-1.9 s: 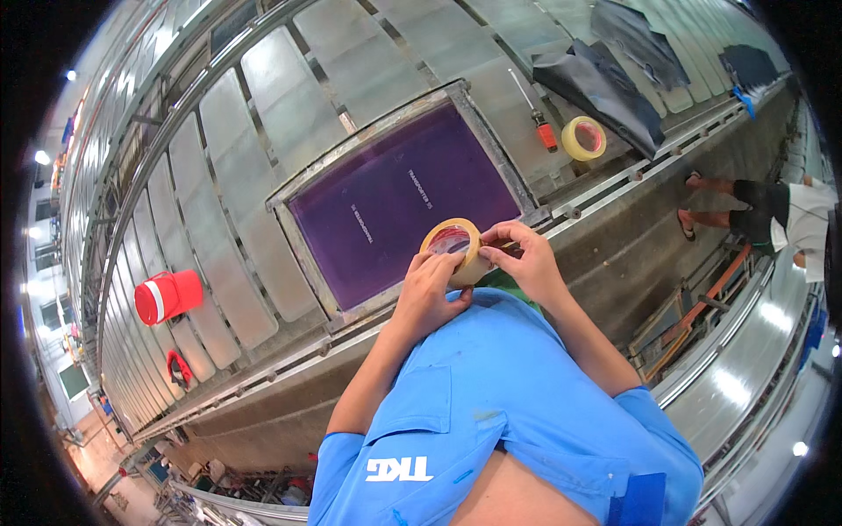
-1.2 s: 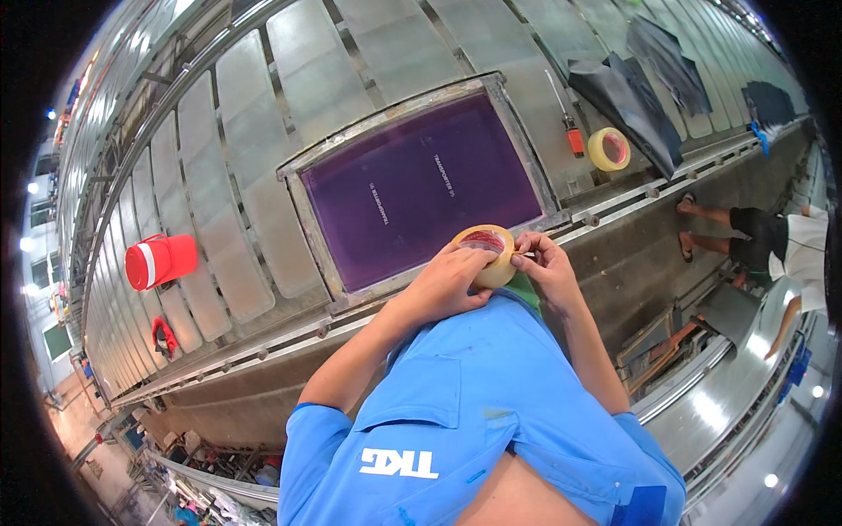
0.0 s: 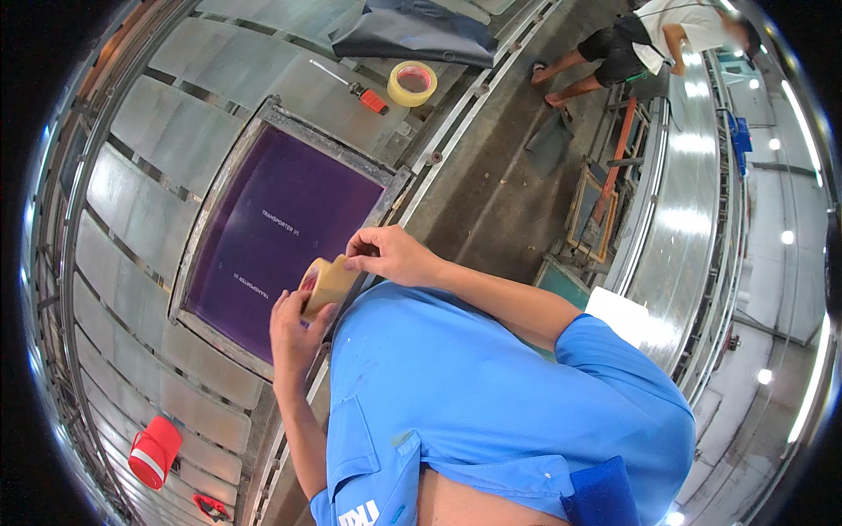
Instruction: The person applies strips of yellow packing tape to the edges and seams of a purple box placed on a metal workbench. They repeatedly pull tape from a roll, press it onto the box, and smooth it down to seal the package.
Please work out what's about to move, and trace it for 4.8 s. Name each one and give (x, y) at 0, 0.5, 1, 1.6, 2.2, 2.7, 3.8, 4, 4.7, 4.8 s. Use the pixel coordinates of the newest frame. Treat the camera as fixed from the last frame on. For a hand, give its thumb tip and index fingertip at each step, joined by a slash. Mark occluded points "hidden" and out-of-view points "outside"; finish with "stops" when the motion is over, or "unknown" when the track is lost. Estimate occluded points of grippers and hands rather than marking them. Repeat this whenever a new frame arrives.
yellow packing tape roll: (320, 287) (254, 418) (261, 402) (269, 396) (269, 400) (145, 358) (133, 227) (210, 225) (217, 280) (218, 279)
left hand: (331, 309)/(314, 297) (259, 400)/(259, 407) (268, 385)/(262, 391) (272, 378)/(267, 387) (277, 371)/(269, 385) (163, 306)/(157, 315) (149, 277)/(123, 215) (251, 280)/(209, 238) (259, 295)/(228, 276) (258, 296)/(226, 274)
right hand: (352, 264)/(354, 258) (375, 179)/(381, 176) (379, 184)/(386, 176) (386, 175)/(393, 172) (385, 174)/(392, 171) (252, 305)/(239, 274) (371, 141)/(357, 122) (329, 108)/(353, 56) (184, 291)/(235, 231) (183, 288)/(233, 230)

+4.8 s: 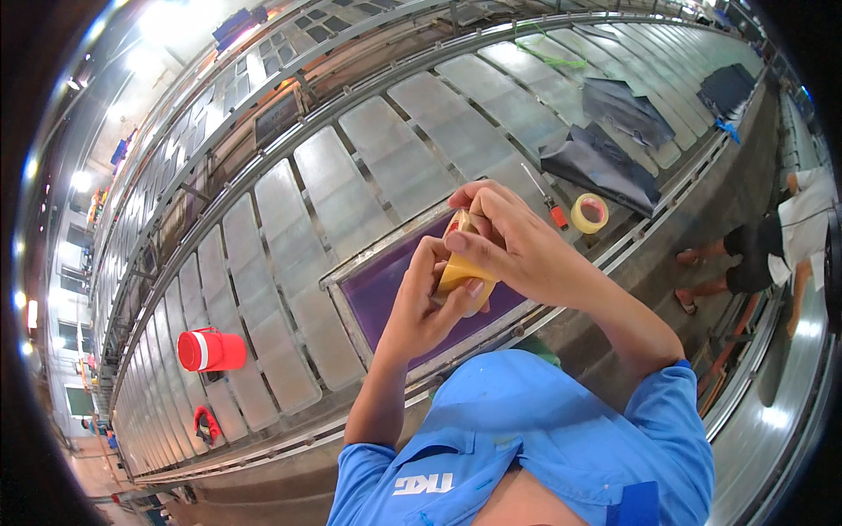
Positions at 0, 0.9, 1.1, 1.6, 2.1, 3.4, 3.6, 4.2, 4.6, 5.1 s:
yellow packing tape roll: (464, 252) (454, 269) (453, 269) (449, 278) (442, 189) hidden hidden (735, 220) (760, 240) (770, 214)
left hand: (476, 278)/(461, 257) (459, 274)/(448, 255) (460, 274)/(448, 258) (428, 262)/(432, 250) (408, 157)/(439, 157) (510, 186)/(501, 169) (559, 190)/(552, 169) (733, 230)/(731, 216) (760, 243)/(759, 236) (773, 220)/(767, 211)
right hand: (456, 238)/(491, 233) (434, 222)/(458, 233) (438, 220)/(457, 233) (442, 238)/(443, 218) (449, 299)/(436, 251) (665, 291)/(655, 282) (671, 310)/(664, 309) (727, 365)/(722, 366) (722, 354)/(719, 356) (753, 360)/(748, 369)

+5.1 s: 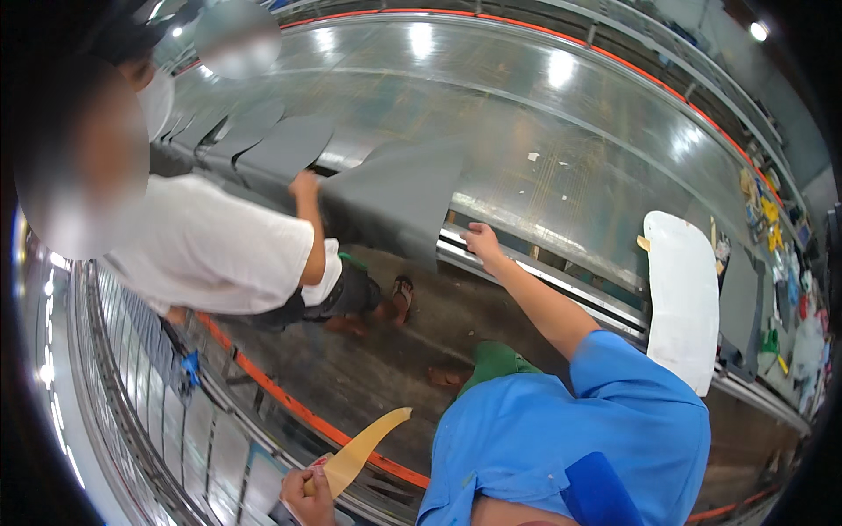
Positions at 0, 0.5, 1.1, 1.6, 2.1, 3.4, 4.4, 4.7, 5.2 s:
yellow packing tape roll: (316, 479) (301, 415) (316, 336) (340, 354) (346, 323) outside outside outside hidden
gray fabric sheet: (395, 197) (379, 183) (388, 99) (343, 41) (425, 60) stops
left hand: (320, 472)/(313, 476) (307, 397)/(304, 410) (333, 323)/(323, 336) (348, 340)/(341, 353) (362, 306)/(356, 319) outside outside outside outside
right hand: (461, 234)/(470, 225) (408, 173)/(413, 174) (345, 86)/(346, 88) (368, 21)/(368, 26) (535, 204)/(554, 189) (494, 440)/(502, 448) (518, 419)/(509, 421) (518, 490)/(515, 491) outside

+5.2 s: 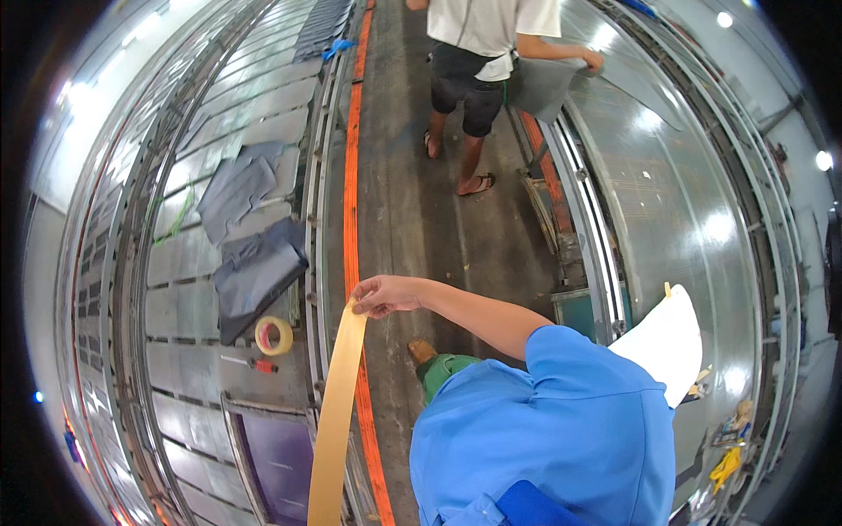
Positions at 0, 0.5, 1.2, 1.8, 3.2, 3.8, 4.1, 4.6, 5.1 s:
strip of yellow tape: hidden hidden hidden hidden (251, 462) (242, 481) (236, 494) (224, 521) (279, 489)
right hand: (355, 312)/(350, 305) (297, 251)/(300, 246) (230, 400)/(233, 391) (281, 384)/(286, 378) (243, 385)/(244, 384) unknown

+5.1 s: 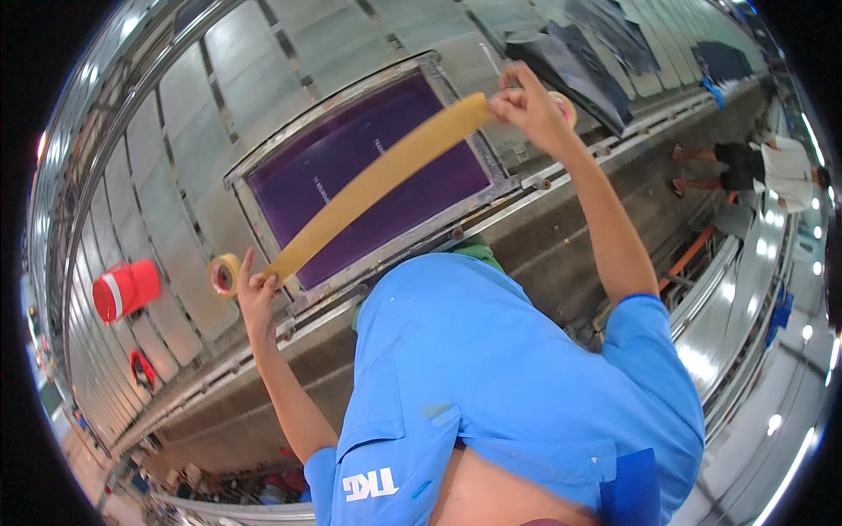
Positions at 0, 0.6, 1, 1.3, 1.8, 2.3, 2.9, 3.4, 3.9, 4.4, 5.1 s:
strip of yellow tape: (379, 178) (385, 211) (384, 211) (384, 218) (391, 226) (396, 233) (396, 236) (396, 237) (391, 239) (402, 243) (402, 236)
left hand: (272, 274)/(267, 263) (285, 272)/(273, 263) (293, 277)/(288, 266) (294, 282)/(290, 274) (305, 289)/(302, 282) (306, 298)/(308, 287) (303, 302)/(307, 290) (304, 299)/(306, 286) (295, 287)/(290, 284) (299, 286)/(292, 282) (292, 287)/(283, 284)
right hand: (490, 104)/(497, 91) (502, 157)/(505, 156) (497, 169)/(487, 164) (490, 179)/(479, 165) (491, 183)/(479, 177) (500, 185)/(487, 180) (504, 183)/(492, 181) (503, 182)/(488, 179) (388, 242)/(389, 225) (322, 282)/(320, 268) (489, 182)/(479, 165)

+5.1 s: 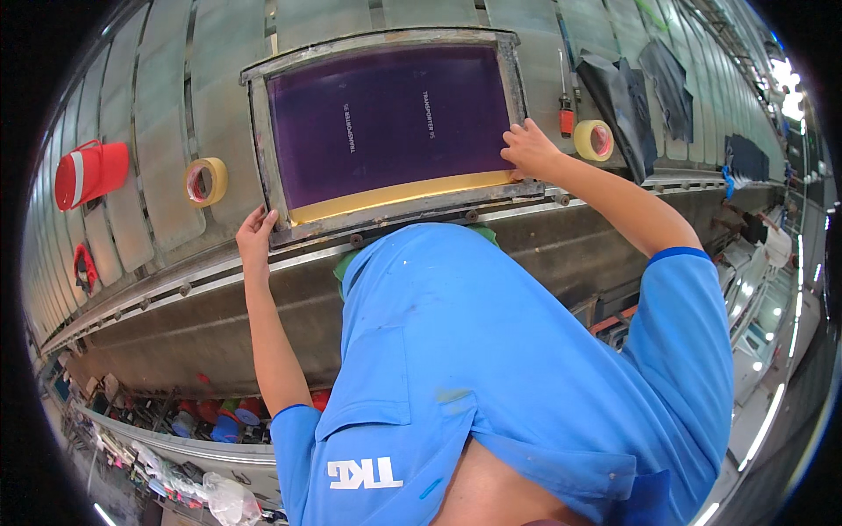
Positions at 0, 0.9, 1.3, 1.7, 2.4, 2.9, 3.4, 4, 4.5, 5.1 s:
yellow packing tape roll: (205, 181) (205, 181) (205, 181) (205, 181) (205, 181) (205, 181) (205, 181) (205, 181) (205, 181) (238, 178)
purple screen with metal frame: (391, 128) (391, 128) (391, 128) (391, 128) (391, 128) (388, 50) hidden (407, 84) (402, 120) (404, 121)
strip of yellow tape: (404, 192) (404, 192) (404, 192) (404, 192) (404, 192) (393, 154) hidden outside (390, 48) (396, 45)
left hand: (274, 211)/(263, 205) (322, 244)/(308, 225) (310, 235)/(283, 208) (292, 218)/(255, 193) (293, 201)/(261, 193) (222, 121)/(212, 148) unknown
right hand: (513, 176)/(509, 156) (522, 205)/(517, 183) (518, 208)/(520, 175) (508, 180)/(530, 170) (508, 153)/(535, 158) (548, 132)/(584, 119) unknown

